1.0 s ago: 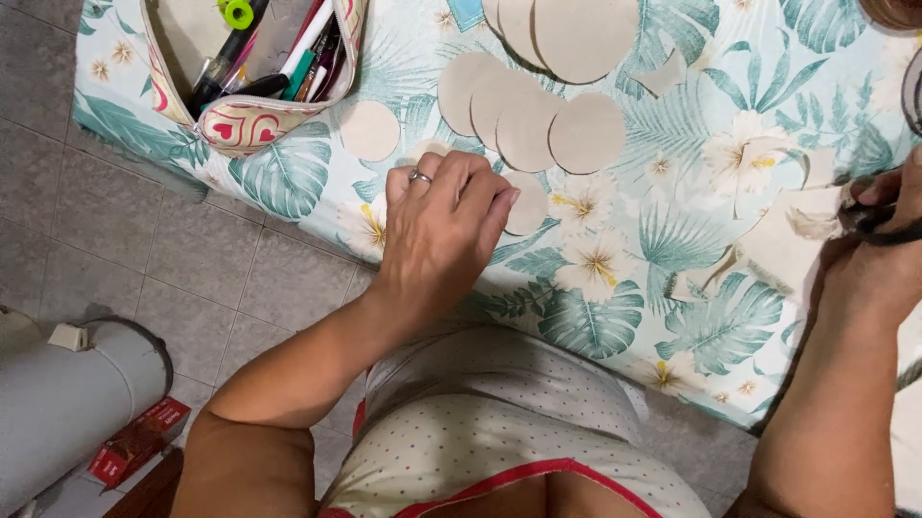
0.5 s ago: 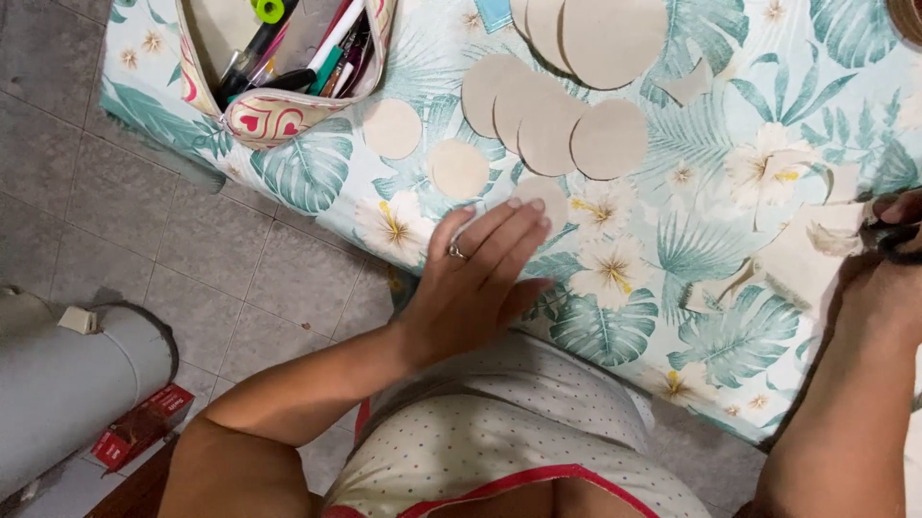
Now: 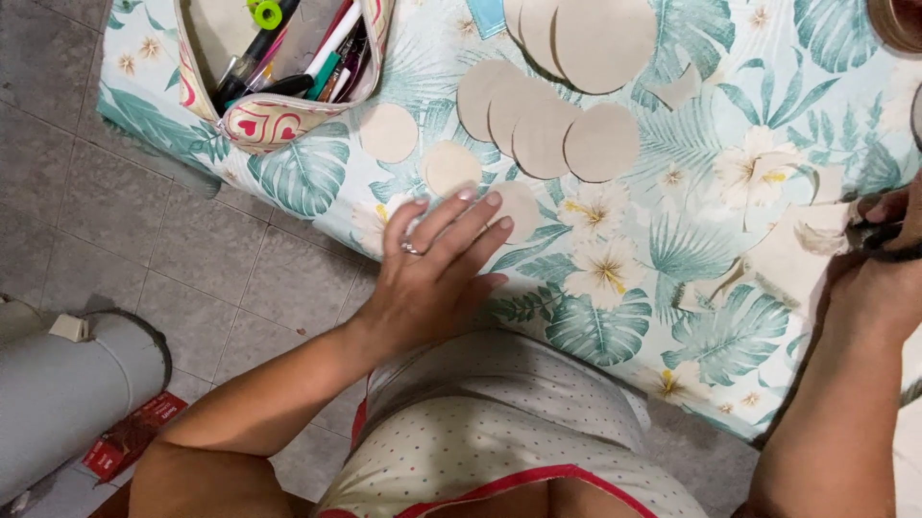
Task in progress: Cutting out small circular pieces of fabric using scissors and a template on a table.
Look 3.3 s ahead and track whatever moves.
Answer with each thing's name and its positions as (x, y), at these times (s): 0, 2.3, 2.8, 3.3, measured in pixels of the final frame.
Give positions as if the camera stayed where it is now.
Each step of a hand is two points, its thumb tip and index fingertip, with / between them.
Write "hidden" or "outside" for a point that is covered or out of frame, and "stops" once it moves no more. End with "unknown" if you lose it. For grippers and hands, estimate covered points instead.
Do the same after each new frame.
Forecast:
black-handled scissors: (873, 237) outside outside outside
small cream fabric circle: (510, 211) (489, 188) stops
right hand: (911, 172)/(883, 224) outside outside (724, 318)/(709, 294)

